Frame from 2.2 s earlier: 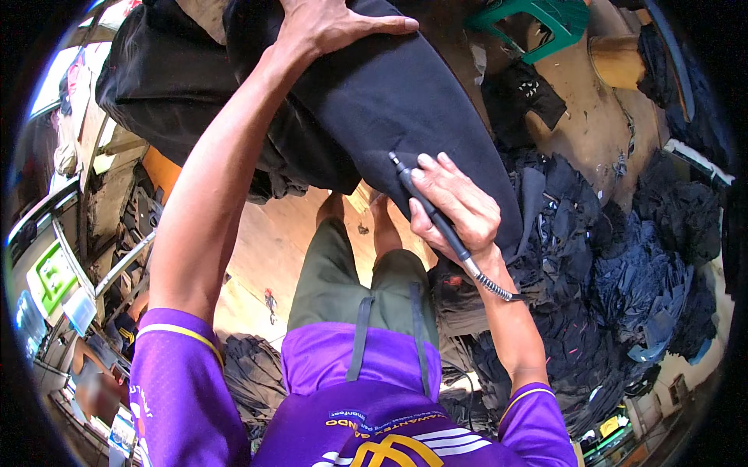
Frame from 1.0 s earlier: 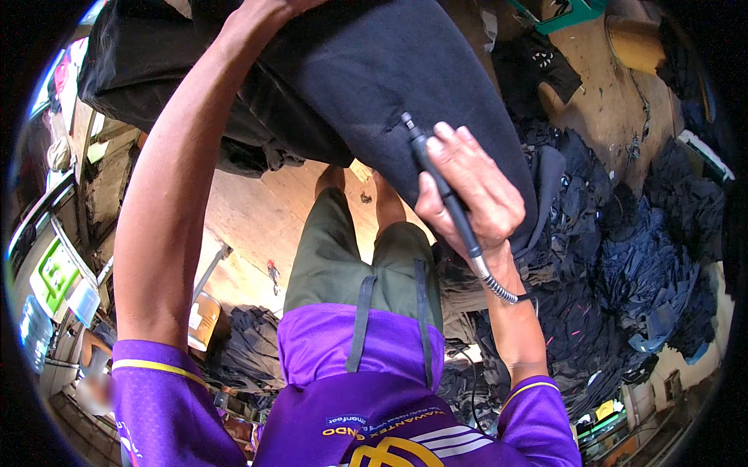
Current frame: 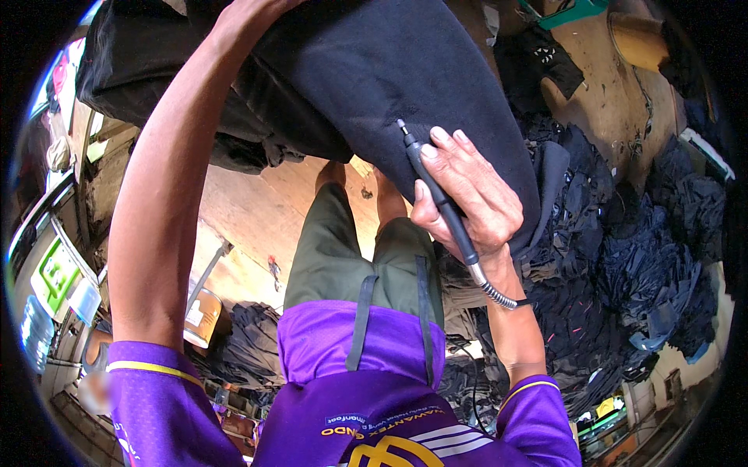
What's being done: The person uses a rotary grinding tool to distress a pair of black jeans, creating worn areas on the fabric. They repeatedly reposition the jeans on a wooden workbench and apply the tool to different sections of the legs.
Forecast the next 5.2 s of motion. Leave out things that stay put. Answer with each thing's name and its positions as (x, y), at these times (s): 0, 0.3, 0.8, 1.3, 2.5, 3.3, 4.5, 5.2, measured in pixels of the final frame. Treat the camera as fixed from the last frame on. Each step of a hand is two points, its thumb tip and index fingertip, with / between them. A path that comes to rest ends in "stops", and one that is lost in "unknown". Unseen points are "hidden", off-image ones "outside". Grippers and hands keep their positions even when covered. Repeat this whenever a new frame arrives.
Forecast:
pen-shaped rotary grinding tool: (444, 204) (454, 198) (452, 202) (446, 209) (448, 220) (464, 234) (437, 200) (443, 201)
right hand: (431, 172)/(433, 142) (436, 170)/(441, 144) (435, 175)/(437, 150) (429, 185)/(432, 156) (431, 195)/(433, 169) (453, 213)/(457, 181) (418, 172)/(420, 147) (423, 176)/(427, 153)

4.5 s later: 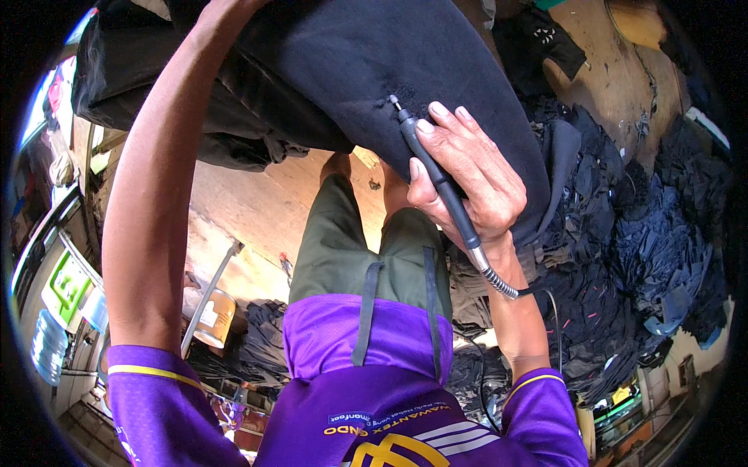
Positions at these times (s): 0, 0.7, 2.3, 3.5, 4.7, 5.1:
pen-shaped rotary grinding tool: (442, 184) (448, 186) (464, 213) (572, 310) (695, 304) (513, 191)
black jeans: (392, 89) (394, 91) (401, 102) (401, 79) (640, 191) (383, 55)
left hand: outside outside outside outside (501, 93)/(444, 51) (233, 3)/outside
right hand: (420, 157)/(421, 129) (426, 160)/(428, 135) (448, 185)/(452, 155) (556, 280)/(587, 255) (708, 270)/(712, 284) (460, 162)/(516, 154)

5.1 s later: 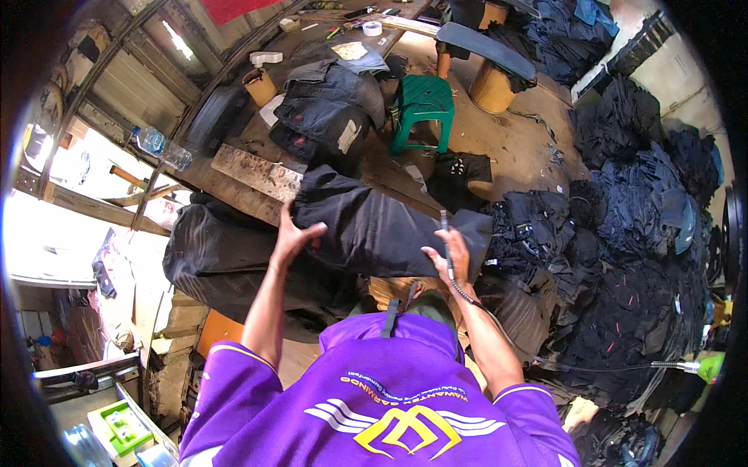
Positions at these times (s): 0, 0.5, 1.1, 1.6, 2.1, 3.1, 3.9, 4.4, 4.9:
pen-shaped rotary grinding tool: (448, 248) (411, 256) (467, 249) (380, 238) (375, 244) (377, 237) stops
black jeans: (380, 228) (362, 227) (361, 232) (359, 224) (355, 224) (357, 228) stops
left hand: (323, 219)/(293, 198) (306, 196)/(291, 182) (380, 233)/(372, 208) (320, 178)/(292, 175) (318, 174)/(285, 171) stops
right hand: (424, 252)/(437, 234) (384, 267)/(401, 240) (448, 237)/(452, 233) (368, 238)/(361, 227) (366, 242)/(355, 233) (368, 236)/(358, 226) stops

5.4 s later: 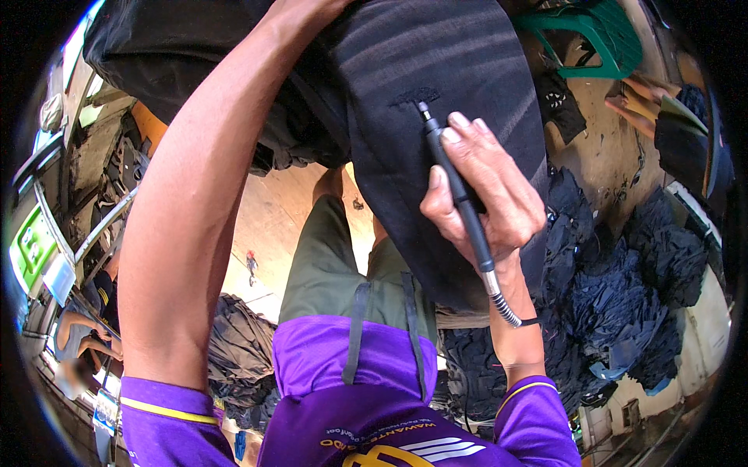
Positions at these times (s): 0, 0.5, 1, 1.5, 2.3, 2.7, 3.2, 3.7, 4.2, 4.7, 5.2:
pen-shaped rotary grinding tool: (460, 196) (460, 200) (467, 204) (477, 226) (463, 185) (460, 192) (464, 200) (473, 209) (454, 207) (460, 223) (525, 252)
black jeans: (427, 107) (427, 107) (426, 111) (427, 111) (427, 109) (427, 111) (427, 113) (427, 115) (426, 113) (426, 117) (423, 130)
right hand: (452, 158)/(458, 127) (454, 165)/(460, 132) (456, 172)/(464, 140) (458, 195)/(469, 165) (442, 150)/(450, 121) (450, 159)/(457, 127) (456, 163)/(464, 131) (459, 176)/(466, 144) (434, 175)/(444, 145) (442, 193)/(452, 165) (503, 228)/(521, 204)

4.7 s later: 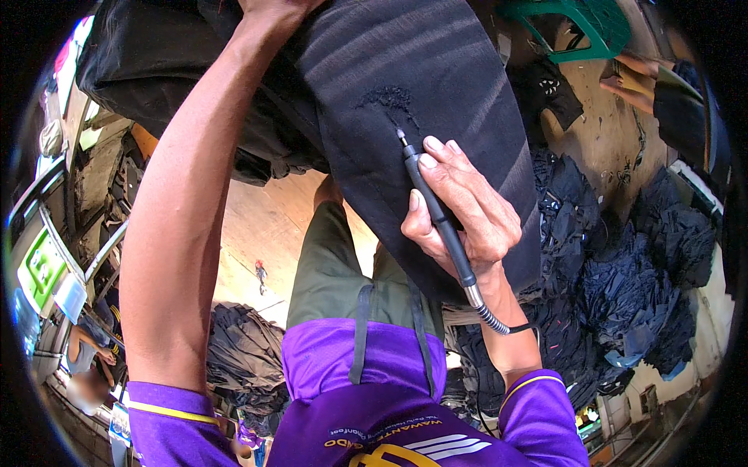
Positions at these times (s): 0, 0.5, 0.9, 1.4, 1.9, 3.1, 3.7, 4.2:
pen-shaped rotary grinding tool: (439, 216) (512, 242) (511, 249) (510, 256) (516, 267) (519, 271) (531, 287) (538, 420)
black jeans: (403, 114) (399, 128) (381, 129) (377, 135) hidden (359, 133) (452, 166) (520, 380)
right hand: (420, 188)/(424, 159) (488, 218)/(503, 191) (496, 220)/(512, 197) (497, 229)/(514, 211) (504, 240)/(522, 223) (508, 246)/(527, 228) (555, 270)/(560, 256) (564, 414)/(572, 413)

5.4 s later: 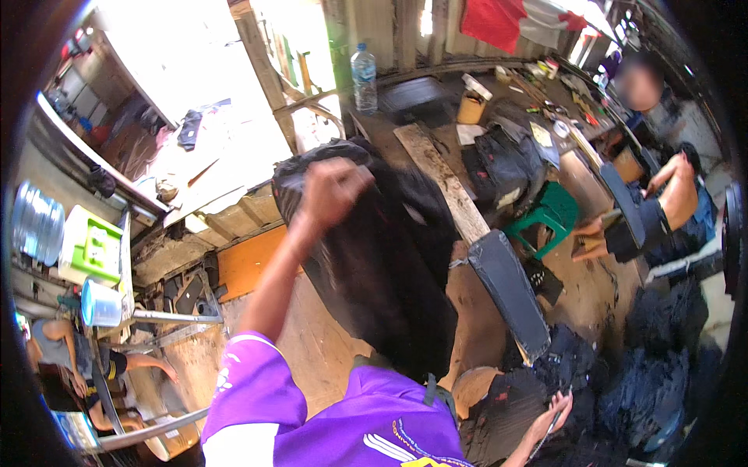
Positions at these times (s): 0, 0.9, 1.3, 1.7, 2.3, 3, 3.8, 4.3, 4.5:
pen-shaped rotary grinding tool: (554, 420) (541, 407) (560, 420) (559, 397) (564, 372) (563, 352) (537, 341) (538, 300) (536, 293)
black jeans: (368, 257) (352, 250) stops
black jeans: (503, 426) (503, 426) (504, 416) (511, 429) (508, 408) (487, 306) (489, 290) (492, 280) (490, 279)
left hand: (365, 178)/(354, 182) (492, 387)/(491, 376) (521, 391)/(520, 378) (521, 424)/(532, 422) (516, 395)/(512, 391) (463, 240)/(452, 214) (475, 230)/(473, 231) (490, 236)/(488, 234) (464, 232)/(470, 203)
right hand: (568, 401)/(570, 392) (541, 390)/(552, 396) (560, 401)/(566, 405) (541, 397)/(560, 384) (560, 364)/(571, 357) (556, 319)/(567, 322) (523, 327)/(544, 331) (521, 287)/(541, 285) (520, 283)/(539, 281)

